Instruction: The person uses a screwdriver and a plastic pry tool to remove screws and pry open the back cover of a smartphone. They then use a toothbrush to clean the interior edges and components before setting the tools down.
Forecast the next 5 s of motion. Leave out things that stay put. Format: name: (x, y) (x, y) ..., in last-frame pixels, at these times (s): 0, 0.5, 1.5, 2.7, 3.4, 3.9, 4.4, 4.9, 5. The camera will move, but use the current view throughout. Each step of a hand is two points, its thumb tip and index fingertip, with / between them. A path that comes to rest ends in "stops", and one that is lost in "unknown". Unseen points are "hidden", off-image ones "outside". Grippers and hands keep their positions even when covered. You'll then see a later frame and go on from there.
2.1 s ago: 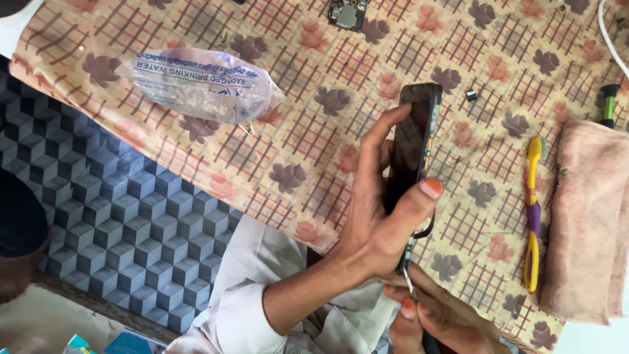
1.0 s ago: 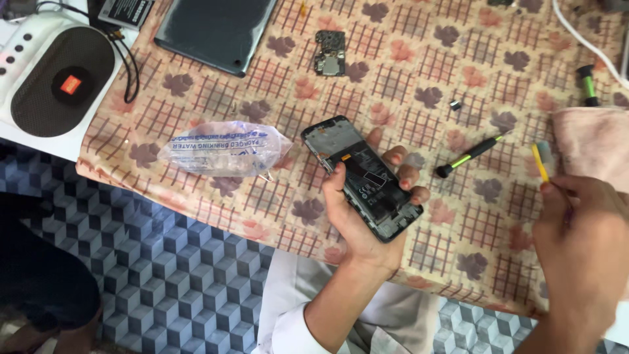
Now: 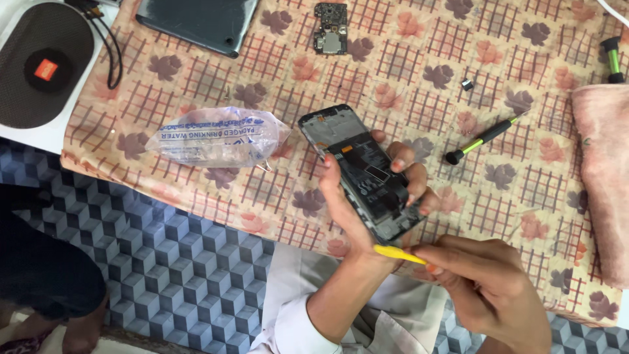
opened black smartphone: (362, 173) (358, 183) (360, 190) (370, 189) (376, 186) (391, 179) (389, 183) (385, 192) (381, 196)
black and green screwdriver: (486, 138) (486, 138) (486, 138) (486, 138) (486, 138) (486, 138) outside (497, 285) (497, 287)
yellow and purple toothbrush: (457, 272) (462, 300) (465, 320) (469, 314) (459, 257) (541, 163) (538, 180) stops
left hand: (323, 161)/(379, 138) (321, 197)/(371, 144) (337, 211)/(370, 159) (335, 200)/(374, 158) (339, 198)/(394, 174) (391, 183)/(381, 150) (378, 219)/(380, 150) (368, 202)/(376, 161) (375, 216)/(375, 158)
right hand: (442, 273)/(424, 252) (440, 285)/(435, 264) (448, 296)/(445, 278) (450, 284)/(454, 275) (451, 238)/(456, 228) (528, 177)/(504, 126) (571, 192)/(587, 195) (451, 260)/(450, 248) (451, 265)/(452, 255)

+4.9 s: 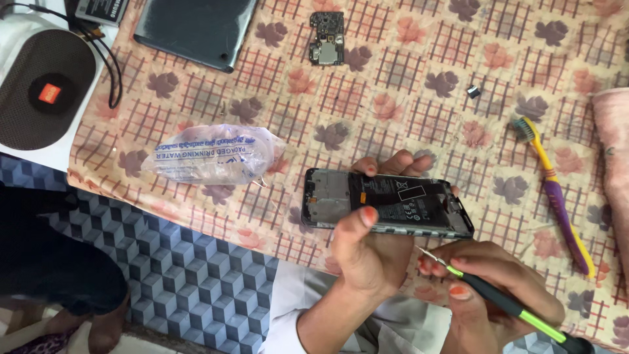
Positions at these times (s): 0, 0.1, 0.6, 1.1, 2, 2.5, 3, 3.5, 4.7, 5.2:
opened black smartphone: (387, 203) (383, 207) (384, 212) (379, 216) (375, 220) (370, 223) (368, 225) (377, 220) (369, 218) (368, 221)
black and green screwdriver: (506, 304) (506, 307) (490, 315) (478, 318) (465, 324) (454, 333) (438, 335) (489, 322) (474, 329) (473, 330)
left hand: (368, 215)/(379, 170) (376, 229)/(377, 167) (378, 250)/(378, 188) (375, 248)/(375, 199) (373, 233)/(373, 185) (364, 235)/(368, 192) (361, 234)/(367, 193) (375, 230)/(372, 183) (366, 227)/(368, 187) (362, 229)/(367, 189)
right hand: (458, 275)/(458, 260) (457, 279)/(460, 268) (440, 267)/(442, 271) (425, 281)/(433, 279) (413, 291)/(426, 275) (403, 297)/(421, 288) (392, 313)/(406, 300) (440, 283)/(446, 281) (417, 288)/(429, 281) (412, 286)/(426, 280)

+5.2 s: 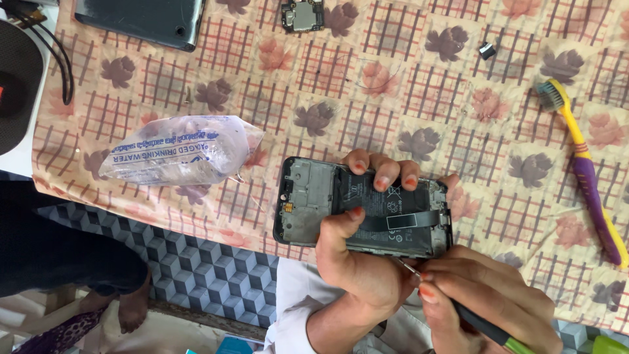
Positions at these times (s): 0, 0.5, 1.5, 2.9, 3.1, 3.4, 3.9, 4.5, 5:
opened black smartphone: (363, 207) (389, 210) (380, 188) (384, 199) (384, 199) stops
black and green screwdriver: (484, 325) (560, 288) (463, 288) (465, 301) (460, 297) (478, 302) (464, 302) (467, 304) (481, 307)
left hand: (355, 218)/(362, 170) (286, 265)/(371, 155) (281, 199)/(364, 157) (283, 221)/(344, 162) (285, 223)/(340, 164) (288, 227)/(341, 165) (286, 228)/(334, 163) (285, 228)/(339, 164) (285, 230)/(343, 167)
right hand: (415, 276)/(431, 268) (513, 263)/(507, 246) (399, 245)/(419, 233) (394, 261)/(419, 249) (393, 261)/(417, 248) (401, 260)/(427, 249) (391, 265)/(414, 252) (392, 269)/(415, 254) (398, 265)/(421, 254)

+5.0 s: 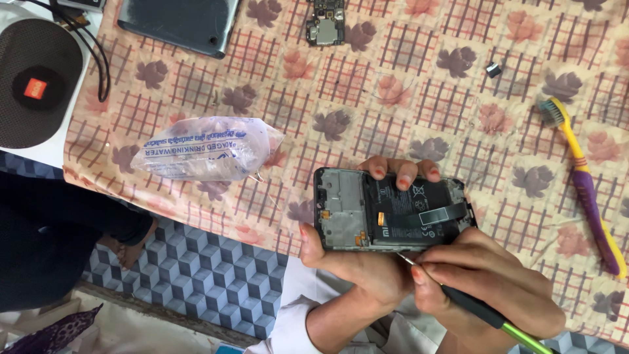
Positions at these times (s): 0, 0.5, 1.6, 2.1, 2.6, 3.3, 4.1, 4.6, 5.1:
opened black smartphone: (393, 210) (395, 211) (394, 207) (394, 209) (395, 208) (400, 197) (393, 208) (391, 220) (385, 210)
black and green screwdriver: (484, 312) (484, 300) (472, 303) (476, 304) (479, 306) (496, 303) (487, 310) (486, 314) (483, 308)
left hand: (297, 231)/(355, 174) (307, 232)/(363, 171) (304, 224)/(352, 169) (304, 229)/(355, 168) (305, 230)/(356, 167) (290, 213)/(376, 169) (294, 226)/(365, 168) (305, 252)/(369, 181) (282, 230)/(358, 176)
right hand: (405, 269)/(427, 259) (400, 278)/(424, 260) (401, 262)/(420, 253) (401, 265)/(423, 255) (404, 266)/(425, 257) (445, 272)/(468, 261) (419, 266)/(440, 259) (443, 282)/(471, 285) (433, 258)/(446, 264)

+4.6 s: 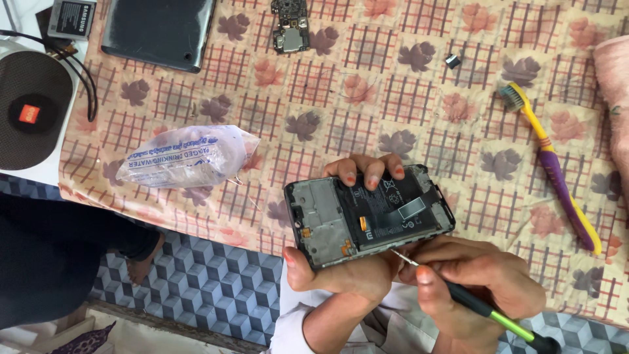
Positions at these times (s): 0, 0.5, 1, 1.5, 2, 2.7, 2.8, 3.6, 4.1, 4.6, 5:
opened black smartphone: (368, 215) (364, 207) (361, 207) (360, 209) (353, 211) (356, 205) (357, 207) (328, 185) (334, 170) (330, 177) (331, 185)
black and green screwdriver: (475, 303) (478, 298) (478, 299) (478, 304) (473, 303) (481, 301) (476, 302) (517, 180) (467, 133) stops
yellow and purple toothbrush: (551, 165) (551, 165) (551, 165) (551, 165) (551, 165) (551, 165) (551, 165) (551, 165) (605, 145) (457, 231) (420, 260)
left hand: (285, 250)/(346, 179) (265, 232)/(337, 176) (258, 234)/(324, 177) (254, 233)/(323, 178) (249, 232)/(328, 180) (250, 228)/(321, 172) (250, 230)/(322, 171) (245, 240)/(303, 163) (268, 193)/(307, 149) (265, 214)/(309, 161) (260, 227)/(306, 168)
right hand: (427, 273)/(456, 276) (420, 252)/(435, 257) (428, 258)/(440, 265) (413, 248)/(419, 263) (414, 261)/(434, 274) (432, 253)/(451, 268) (421, 247)/(436, 261) (451, 188)/(463, 202) (576, 155)/(600, 146) (427, 224)/(433, 196) (401, 249)/(410, 225)

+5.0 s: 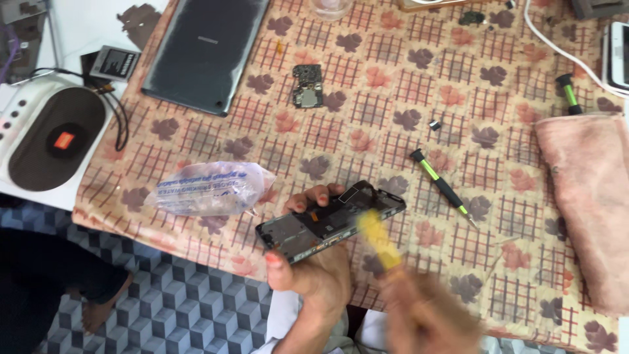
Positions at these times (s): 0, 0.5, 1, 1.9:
opened black smartphone: (330, 222) (329, 222) (340, 218) (360, 236)
yellow and purple toothbrush: (409, 290) (402, 293) (471, 264) (425, 289)
left hand: (267, 257)/(307, 207) (259, 255)/(306, 211) (274, 235)/(320, 199) (332, 207)/(359, 187)
right hand: (389, 285)/(396, 262) (385, 276)/(395, 259) (453, 259)/(463, 241) (426, 269)/(432, 234)

